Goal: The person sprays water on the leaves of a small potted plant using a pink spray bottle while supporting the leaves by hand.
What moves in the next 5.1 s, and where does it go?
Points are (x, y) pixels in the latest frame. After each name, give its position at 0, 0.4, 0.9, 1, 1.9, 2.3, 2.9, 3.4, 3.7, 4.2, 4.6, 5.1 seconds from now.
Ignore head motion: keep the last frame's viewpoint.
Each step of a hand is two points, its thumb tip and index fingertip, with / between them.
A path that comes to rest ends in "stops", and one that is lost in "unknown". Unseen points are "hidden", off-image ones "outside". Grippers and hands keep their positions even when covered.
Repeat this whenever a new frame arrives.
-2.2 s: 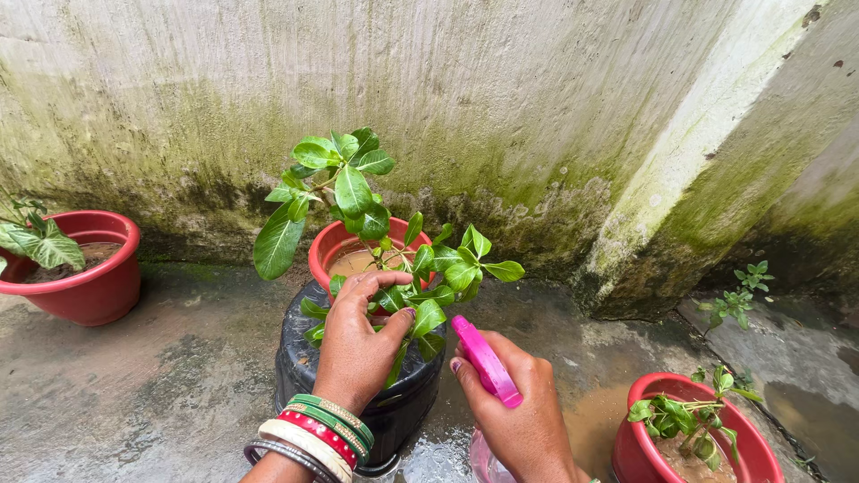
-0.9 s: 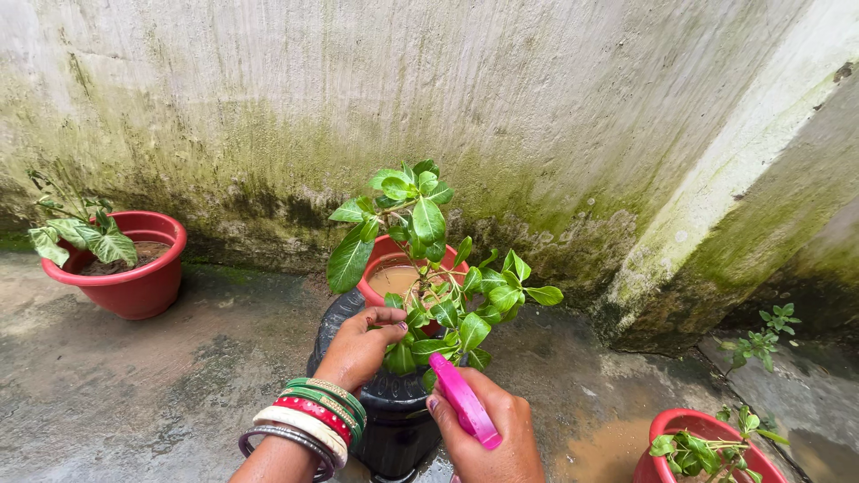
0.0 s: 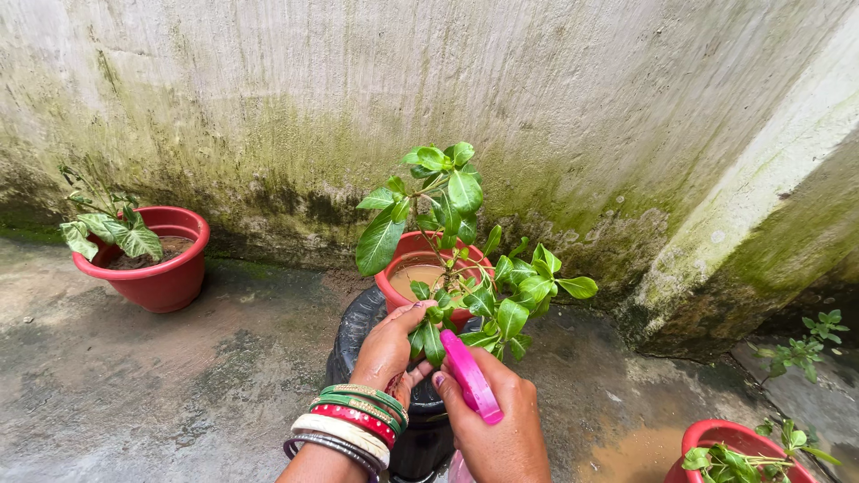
pink spray bottle: (478, 393) (485, 394) (486, 391) (482, 390) (484, 394) (486, 395) (488, 395) (492, 393) (491, 392) (491, 396) (494, 392) (497, 391)
left hand: (418, 309)/(435, 301) (420, 301)/(434, 296) (417, 293)/(424, 285) (417, 289)/(427, 288) (414, 289)/(421, 288) stops

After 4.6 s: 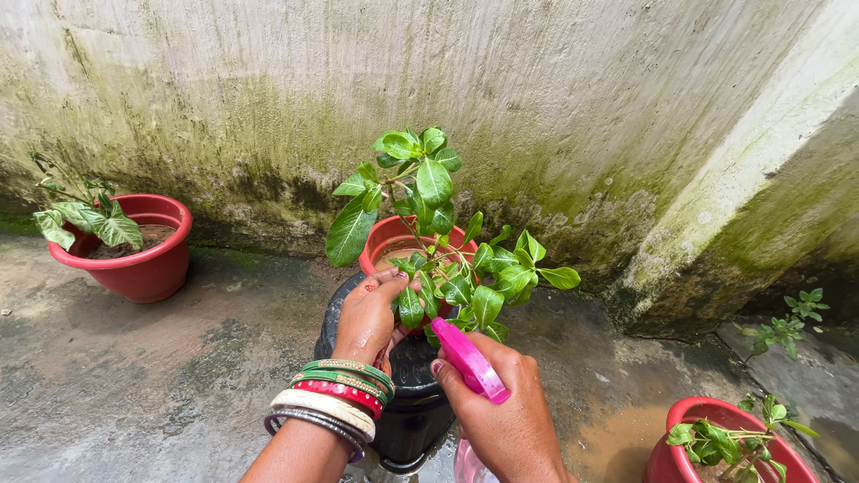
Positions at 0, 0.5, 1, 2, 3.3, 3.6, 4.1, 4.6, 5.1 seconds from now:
pink spray bottle: (479, 374) (482, 374) (481, 374) (477, 377) (528, 371) (592, 375) (592, 375) (598, 374) (587, 375)
left hand: (401, 278)/(406, 272) (400, 276)/(404, 273) (400, 278)/(405, 272) (400, 278)/(404, 273) (441, 291)/(437, 277) (526, 331)/(532, 286) (540, 367)/(564, 339) (546, 322)/(529, 257) (514, 306)/(507, 271)
right hand: (433, 363)/(445, 336) (437, 365)/(446, 335) (439, 366)/(445, 340) (436, 370)/(441, 339) (480, 333)/(486, 326) (551, 334)/(556, 324) (554, 341)/(549, 334) (564, 332)/(566, 324) (545, 340)/(548, 335)

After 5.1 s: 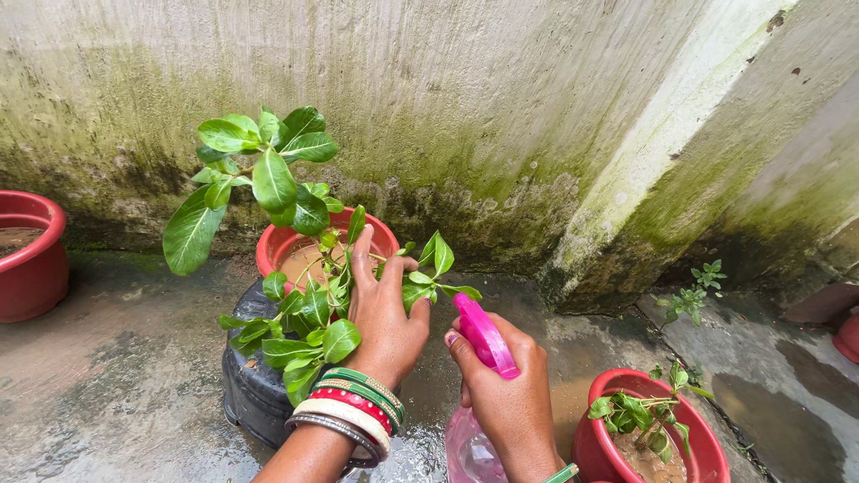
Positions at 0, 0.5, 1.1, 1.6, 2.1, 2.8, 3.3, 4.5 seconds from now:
pink spray bottle: (490, 368) (486, 366) (492, 367) (482, 369) (486, 361) (479, 360) (478, 369) (459, 374)
left hand: (423, 300)/(412, 264) (410, 309)/(401, 269) (389, 299)/(375, 259) (383, 293)/(370, 259) (386, 298)/(371, 270) (383, 302)/(371, 276) (379, 298)/(366, 275) (389, 309)/(376, 282)
right hand: (448, 335)/(452, 329) (446, 341)/(452, 339) (448, 333)/(456, 333) (437, 348)/(440, 350) (442, 326)/(445, 327) (433, 329)/(439, 331) (430, 341)/(434, 344) (416, 339)/(424, 324)

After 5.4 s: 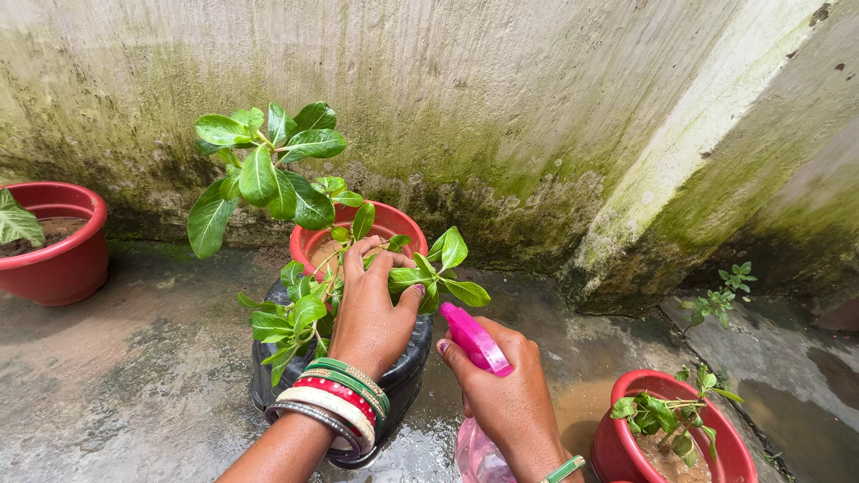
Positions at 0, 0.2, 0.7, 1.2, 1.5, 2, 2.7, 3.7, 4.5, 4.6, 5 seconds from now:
pink spray bottle: (487, 366) (488, 365) (482, 363) (475, 358) (477, 358) (451, 335) (419, 308) (417, 345) (426, 345) (430, 339) (419, 335)
left hand: (417, 291)/(407, 267) (417, 291)/(407, 267) (423, 297)/(412, 268) (427, 302)/(397, 234) (426, 300)/(416, 241) (378, 277)/(384, 242) (353, 254)/(305, 181) (331, 202)/(352, 170) (319, 213)/(346, 210) (329, 216)/(357, 213) (288, 205)/(340, 204)
right hand: (440, 345)/(446, 344) (438, 339)/(446, 343) (433, 333)/(437, 324) (431, 318)/(434, 309) (434, 310)/(436, 307) (405, 296)/(406, 289) (371, 265)/(372, 261) (368, 285)/(370, 278) (383, 278)/(389, 254) (391, 270)/(395, 245) (372, 270)/(370, 271)

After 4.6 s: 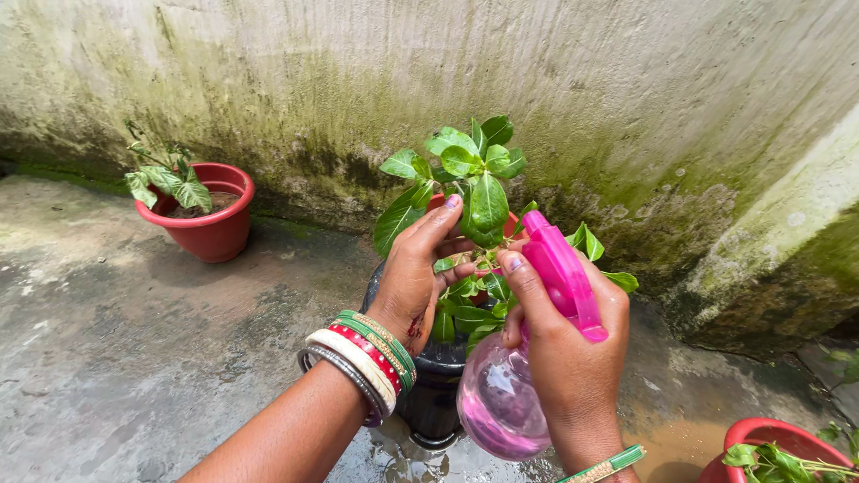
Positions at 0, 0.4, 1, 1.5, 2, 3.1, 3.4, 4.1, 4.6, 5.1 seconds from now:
pink spray bottle: (542, 330) (529, 326) (517, 316) (526, 326) (565, 326) (583, 348) (554, 343) (464, 409) (524, 353) (586, 357)
left hand: (452, 205)/(475, 205) (419, 191)/(461, 196) (421, 209)/(434, 202) (439, 231)/(444, 221) (425, 260)/(423, 252) (438, 258)/(432, 256) (459, 275)/(464, 286) (453, 278)/(461, 293) (455, 279)/(457, 273) (494, 291)/(502, 304)
right hand: (511, 259)/(514, 237) (490, 259)/(485, 260) (470, 266)/(468, 258) (479, 279)/(479, 263) (523, 270)/(524, 261) (539, 298)/(544, 289) (516, 293)/(526, 291) (436, 385)/(437, 346) (500, 310)/(505, 292) (559, 303)/(561, 300)

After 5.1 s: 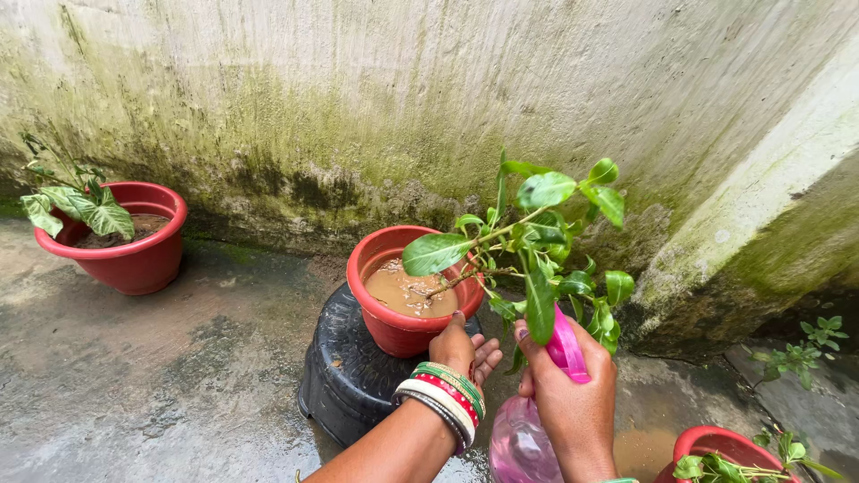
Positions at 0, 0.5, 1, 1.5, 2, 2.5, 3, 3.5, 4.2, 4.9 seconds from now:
pink spray bottle: (550, 386) (600, 402) (555, 391) (555, 388) (519, 374) (496, 354) (499, 364) (474, 369) (474, 380) (491, 397)
red pot with glossy oval-leaved plant: (423, 274) (420, 282) (421, 277) (401, 271) (401, 269) (398, 276) stops
left hand: (455, 316)/(463, 329) (490, 287)/(493, 275) (434, 301)/(446, 316) (366, 270)/(391, 278) (362, 296)/(361, 307) (384, 274)/(392, 257) (419, 257)/(431, 230) (358, 214)/(435, 220) (346, 219)/(414, 216) (344, 224)/(392, 210)
right hand: (522, 333)/(523, 328) (569, 347)/(572, 330) (519, 340)/(520, 341) (514, 342)/(516, 331) (477, 330)/(477, 316) (455, 294)/(449, 280) (467, 301)/(456, 288) (417, 325)/(426, 300) (424, 332)/(425, 318) (446, 337)/(449, 309)

